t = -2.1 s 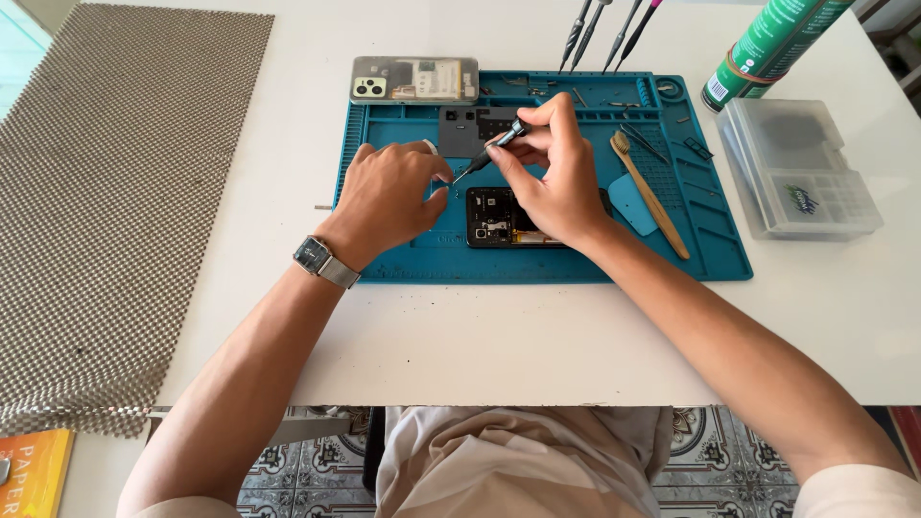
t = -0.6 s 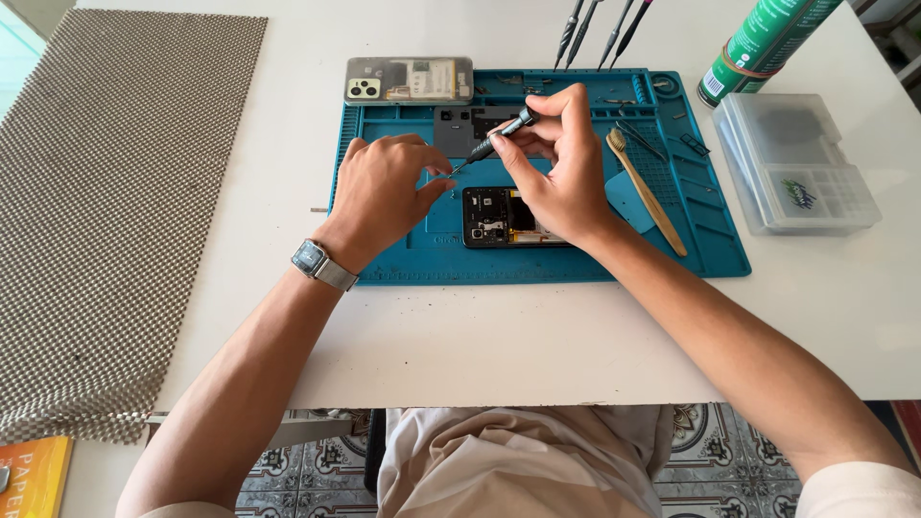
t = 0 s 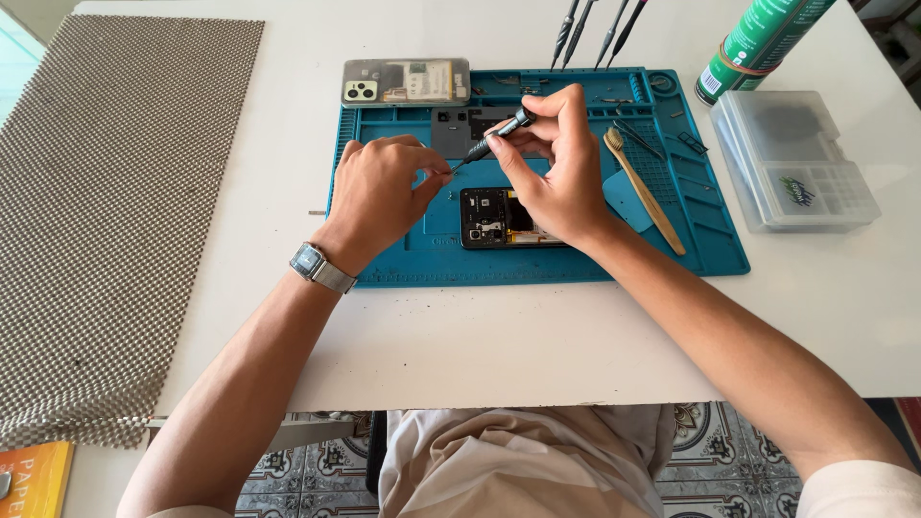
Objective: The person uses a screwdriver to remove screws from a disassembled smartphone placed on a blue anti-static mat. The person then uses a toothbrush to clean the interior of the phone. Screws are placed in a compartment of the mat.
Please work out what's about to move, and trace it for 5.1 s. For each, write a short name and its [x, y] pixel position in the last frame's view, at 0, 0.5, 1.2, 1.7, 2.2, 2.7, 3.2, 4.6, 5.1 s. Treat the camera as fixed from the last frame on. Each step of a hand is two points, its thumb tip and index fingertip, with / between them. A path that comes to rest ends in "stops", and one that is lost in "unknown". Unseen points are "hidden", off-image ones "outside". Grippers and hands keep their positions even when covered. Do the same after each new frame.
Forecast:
dark metal precision screwdriver: [495, 138] [493, 138] [491, 136] [494, 139] [494, 139] [493, 139] [498, 148] [477, 167] [477, 167]
right hand: [497, 139]/[527, 114] [495, 139]/[527, 115] [495, 140]/[526, 120] [496, 138]/[528, 117] [496, 139]/[528, 118] [496, 140]/[528, 120] [494, 150]/[515, 106] [465, 187]/[470, 136] [467, 187]/[472, 138]

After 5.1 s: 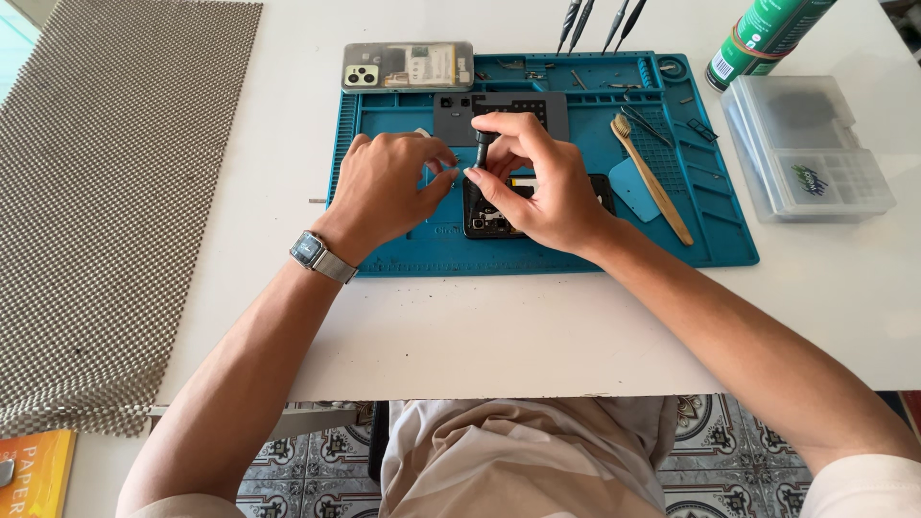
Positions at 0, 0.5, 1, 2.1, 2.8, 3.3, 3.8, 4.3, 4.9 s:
dark metal precision screwdriver: [481, 155] [476, 171] [473, 174] [479, 180] [486, 175] [499, 143] [507, 134] [507, 133] [527, 113]
left hand: [451, 177]/[446, 169] [450, 171]/[447, 168] [450, 172]/[445, 170] [441, 165]/[443, 165] [440, 167]/[444, 169] [445, 175]/[444, 170] [446, 162]/[438, 167] [443, 164]/[438, 166] [459, 144]/[460, 153]
right hand: [470, 175]/[475, 125] [469, 190]/[476, 157] [469, 191]/[475, 173] [478, 181]/[503, 184] [480, 204]/[497, 167] [495, 157]/[520, 112] [503, 141]/[533, 95] [503, 140]/[533, 94] [523, 122]/[564, 82]

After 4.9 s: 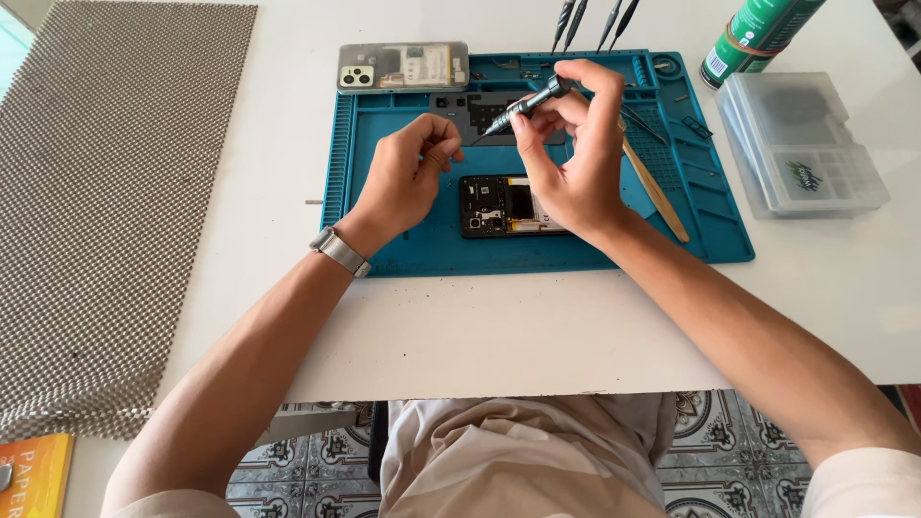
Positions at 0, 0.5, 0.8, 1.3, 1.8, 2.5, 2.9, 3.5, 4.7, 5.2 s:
dark metal precision screwdriver: [520, 109] [515, 112] [514, 113] [515, 131] [516, 130] [517, 121] [520, 119] [518, 117] [510, 118] [485, 141]
left hand: [452, 141]/[454, 150] [460, 146]/[464, 151] [458, 148]/[462, 150] [459, 167]/[463, 160] [468, 189]/[473, 173] [480, 181]/[473, 172] [477, 174]/[474, 168] [477, 175]/[473, 168] [474, 167]/[469, 162] [443, 125]/[448, 152]
right hand: [516, 119]/[556, 78] [511, 125]/[552, 79] [509, 123]/[551, 82] [510, 131]/[536, 81] [512, 127]/[537, 80] [515, 119]/[548, 78] [518, 115]/[555, 75] [515, 118]/[549, 70] [506, 126]/[542, 78] [481, 155]/[495, 98]

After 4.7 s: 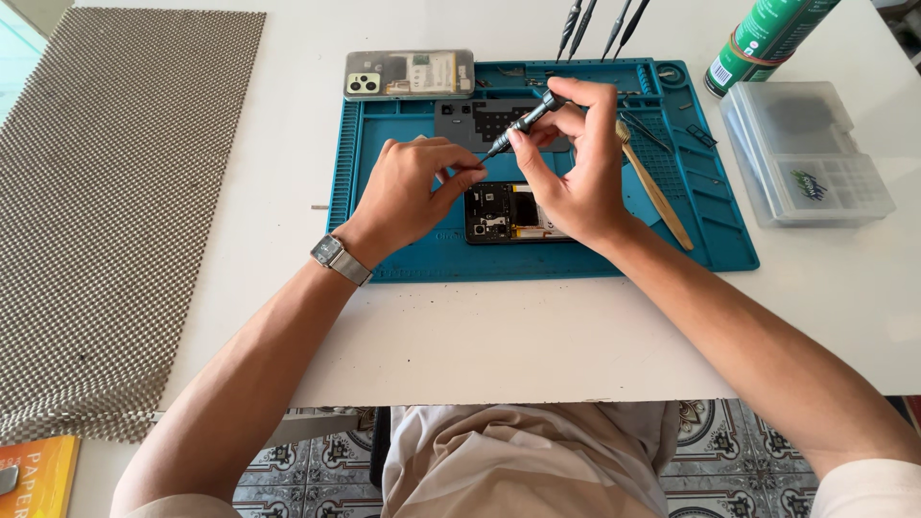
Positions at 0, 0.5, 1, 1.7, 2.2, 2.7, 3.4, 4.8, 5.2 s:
dark metal precision screwdriver: [518, 128] [494, 150] [485, 152] [465, 152] [457, 159] [468, 163] [481, 159] [524, 129] [518, 132]
left hand: [482, 175]/[477, 170] [452, 134]/[457, 160] [451, 136]/[455, 162] [444, 139]/[443, 166] [441, 141]/[442, 165] [439, 137]/[440, 159] [423, 154]/[432, 151] [477, 171]/[468, 170] [479, 176]/[473, 172]
right hand: [514, 136]/[551, 89] [489, 163]/[504, 109] [481, 168]/[492, 115] [471, 166]/[464, 118] [460, 177]/[453, 129] [479, 168]/[472, 136] [483, 166]/[488, 144] [521, 136]/[550, 92] [515, 142]/[542, 95]

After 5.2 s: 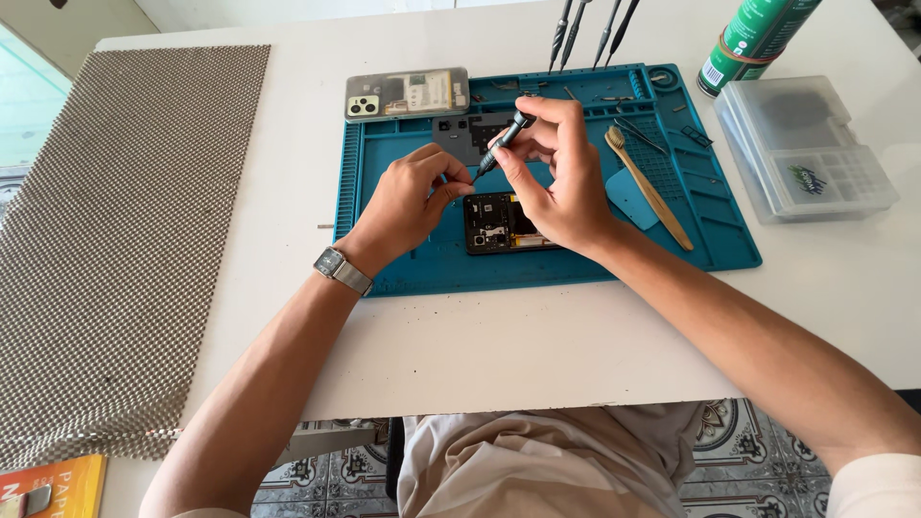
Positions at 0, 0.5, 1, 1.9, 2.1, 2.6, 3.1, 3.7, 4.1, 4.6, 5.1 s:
dark metal precision screwdriver: [501, 144] [508, 138] [509, 139] [508, 139] [505, 141] [481, 174] [477, 175] [467, 184] stops
left hand: [470, 188]/[463, 184] [478, 198]/[473, 179] [478, 186]/[473, 180] [474, 184]/[469, 179] [478, 187]/[473, 169] [442, 174]/[425, 183] [441, 173]/[426, 184] [440, 168]/[424, 185] [440, 168]/[423, 186] [439, 168]/[424, 184] [429, 177]/[429, 186]
right hand: [499, 153]/[520, 108] [509, 144]/[533, 99] [509, 146]/[533, 102] [507, 149]/[531, 106] [506, 149]/[529, 107] [477, 186]/[480, 135] [472, 191]/[474, 141] [469, 202]/[459, 157] [469, 200]/[460, 167] [483, 193]/[481, 180] [474, 193]/[483, 182]

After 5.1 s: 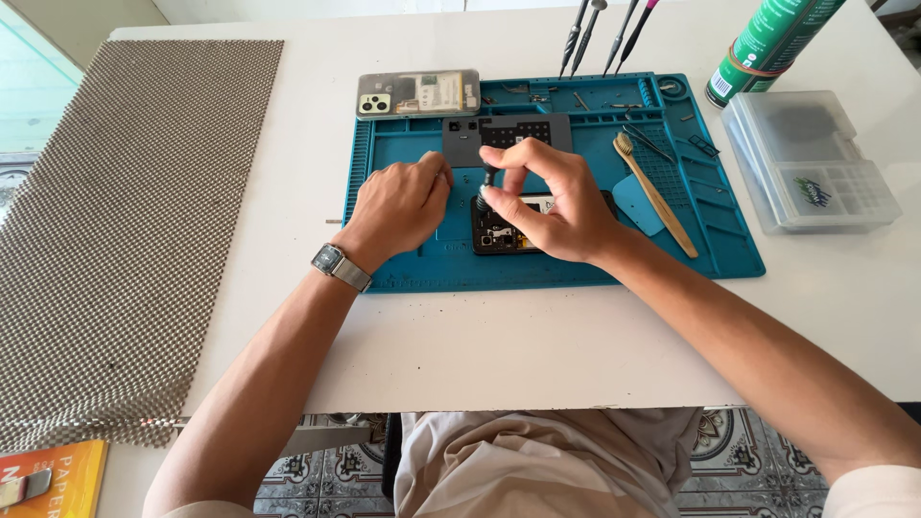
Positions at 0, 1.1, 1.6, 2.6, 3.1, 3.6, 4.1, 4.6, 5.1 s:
dark metal precision screwdriver: [486, 184] [502, 174] [495, 178] [508, 162] [519, 144] [520, 143] [524, 140] stops
left hand: [439, 176]/[439, 184] [446, 203]/[455, 197] [444, 203]/[458, 197] [453, 184]/[456, 184] [471, 179]/[470, 187] [472, 181]/[471, 187] [465, 172]/[473, 179] stops
right hand: [486, 193]/[495, 182] [497, 197]/[504, 154] [494, 205]/[495, 153] [504, 176]/[519, 131] [519, 156]/[548, 108] [521, 155]/[550, 108] [523, 152]/[561, 112] [526, 147]/[568, 107] [527, 146]/[569, 109]

